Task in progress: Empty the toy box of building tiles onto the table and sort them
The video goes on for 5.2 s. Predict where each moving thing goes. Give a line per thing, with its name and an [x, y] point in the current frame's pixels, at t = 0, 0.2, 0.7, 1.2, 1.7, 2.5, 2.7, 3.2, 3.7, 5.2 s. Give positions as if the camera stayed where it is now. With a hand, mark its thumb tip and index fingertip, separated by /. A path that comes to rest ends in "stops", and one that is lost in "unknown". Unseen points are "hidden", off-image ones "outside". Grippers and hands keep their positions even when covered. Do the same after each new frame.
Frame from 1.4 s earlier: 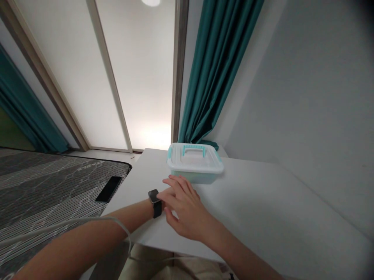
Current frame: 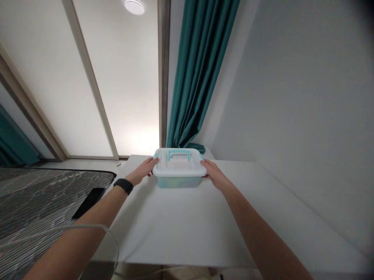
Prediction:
mint plastic toy box: [179, 177] [180, 171] [174, 181] [173, 181] [173, 180] [173, 180] [173, 180] [173, 180] [173, 180] [169, 170]
white lid with mint handle: [179, 162] [180, 160] [174, 166] [173, 166] [173, 165] [173, 165] [173, 165] [174, 165] [173, 165] [199, 167]
left hand: [159, 158]/[159, 161] [159, 161]/[158, 156] [155, 159]/[156, 163] [150, 163]/[153, 168] [148, 174]/[149, 161] [149, 180]/[149, 166] [149, 180]/[149, 166] [149, 179]/[149, 166] [149, 178]/[147, 165] [165, 178]/[168, 174]
right hand: [200, 161]/[198, 161] [200, 162]/[199, 156] [197, 164]/[193, 161] [198, 170]/[193, 174] [204, 172]/[202, 162] [198, 175]/[193, 168] [187, 166]/[183, 159] [179, 156]/[179, 156] [178, 155]/[177, 155] [208, 160]/[207, 157]

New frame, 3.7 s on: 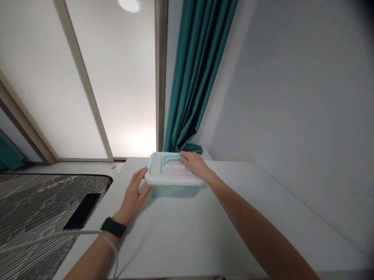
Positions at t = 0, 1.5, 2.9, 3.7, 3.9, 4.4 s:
mint plastic toy box: [174, 184] [171, 174] [167, 170] [179, 171] stops
white lid with mint handle: [174, 168] [201, 170] [205, 168] [151, 160] [130, 162] [136, 171]
left hand: [149, 184]/[147, 169] [167, 183]/[170, 179] [175, 189]/[175, 184] [132, 165]/[127, 156] [113, 168]/[115, 162] [123, 170]/[119, 168]
right hand: [179, 158]/[178, 158] [210, 162]/[209, 160] [213, 163]/[208, 157] [159, 168]/[152, 151] [168, 174]/[161, 163] [176, 187]/[174, 186]

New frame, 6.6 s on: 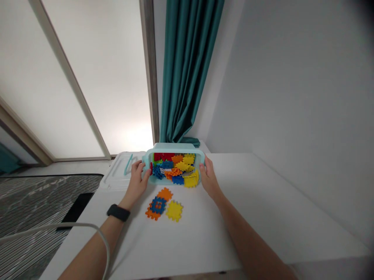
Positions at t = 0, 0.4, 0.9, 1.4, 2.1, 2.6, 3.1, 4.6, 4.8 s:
mint plastic toy box: [174, 165] [172, 165] [172, 166] [172, 166] [176, 160] [172, 158] stops
yellow square tile: [175, 211] [175, 211] [169, 201] stops
blue tile with orange window: [158, 205] [162, 204] [159, 200] [155, 195] stops
left hand: [149, 170]/[149, 166] [175, 210]/[176, 190] [178, 206]/[178, 186] [149, 170]/[149, 168] [154, 164]/[155, 161] stops
right hand: [201, 164]/[201, 153] [200, 168]/[201, 156] [198, 174]/[199, 161] [198, 169]/[202, 157] [198, 156]/[201, 143] [157, 161]/[159, 152] [169, 159]/[168, 154] [176, 160]/[177, 149] [174, 159]/[178, 152]

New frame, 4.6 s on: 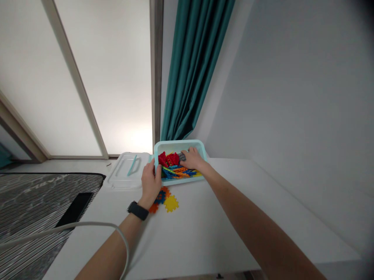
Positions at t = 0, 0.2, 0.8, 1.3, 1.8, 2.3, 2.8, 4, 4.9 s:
mint plastic toy box: [181, 162] [181, 163] [182, 162] [181, 162] [180, 159] [175, 159] [174, 158] [178, 161] [178, 161]
left hand: [159, 166]/[159, 161] [159, 167]/[158, 161] [158, 165]/[158, 159] [158, 163]/[156, 158] [159, 163]/[156, 154] [160, 170]/[163, 168] [162, 170]/[163, 171] [158, 174]/[160, 175] [157, 173]/[159, 173]
right hand: [180, 163]/[180, 152] [177, 162]/[181, 155] [180, 160]/[183, 151] [177, 155]/[174, 148] [179, 162]/[172, 152] [178, 170]/[182, 159] [174, 152]/[171, 147] [174, 171]/[181, 150] [183, 154]/[182, 145]

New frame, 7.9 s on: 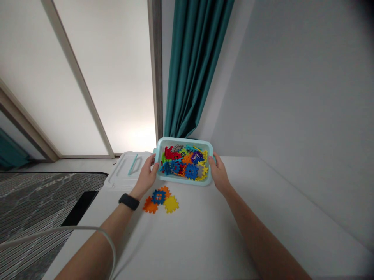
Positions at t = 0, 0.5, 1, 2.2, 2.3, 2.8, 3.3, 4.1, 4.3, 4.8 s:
mint plastic toy box: [183, 162] [190, 162] [194, 163] [207, 159] [208, 159] [206, 161] [208, 160] [210, 159] [209, 160] [211, 156]
red building tile: hidden hidden hidden hidden hidden hidden [165, 159] [168, 166] [165, 165] [163, 173]
left hand: [158, 162]/[157, 155] [173, 163]/[165, 152] [204, 205]/[195, 171] [199, 201]/[189, 169] [199, 201]/[189, 169] [196, 206]/[190, 179] [175, 167]/[172, 158] [171, 169]/[171, 165] [166, 165]/[170, 166] [169, 179]/[170, 171]
right hand: [209, 156]/[207, 152] [211, 169]/[214, 159] [212, 174]/[218, 165] [212, 179]/[215, 170] [213, 178]/[217, 169] [220, 173]/[227, 165] [226, 168]/[234, 160] [228, 166]/[234, 159] [227, 166]/[234, 159] [229, 164]/[237, 157]

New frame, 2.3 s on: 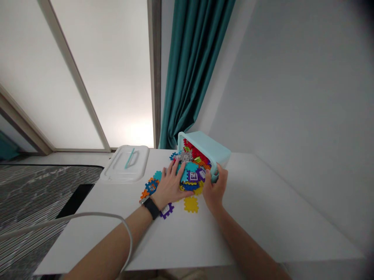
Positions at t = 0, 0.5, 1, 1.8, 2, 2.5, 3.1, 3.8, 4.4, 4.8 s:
mint plastic toy box: [204, 154] [202, 156] [204, 155] [206, 154] [205, 155] [207, 151] [191, 148] [187, 156] [191, 155] [195, 153]
red building tile: hidden hidden [162, 153] [164, 161] [162, 159] [160, 167] hidden hidden hidden hidden
bunch of red and orange tiles: hidden hidden hidden hidden hidden hidden [193, 156] [189, 160] [167, 166] [164, 171]
left hand: [194, 194]/[185, 163] [191, 199]/[186, 173] [172, 161]/[168, 153] [167, 164]/[168, 160] [163, 160]/[166, 160] [165, 173]/[167, 165] [192, 163]/[202, 147] [187, 162]/[193, 154] [168, 171]/[173, 160] [168, 186]/[167, 164]
right hand: [208, 172]/[212, 164] [215, 168]/[222, 160] [221, 163]/[229, 155] [223, 161]/[229, 154] [222, 161]/[229, 154] [224, 159]/[232, 153] [213, 151]/[218, 144] [208, 155]/[211, 147] [212, 156]/[216, 146] [215, 155]/[219, 146]

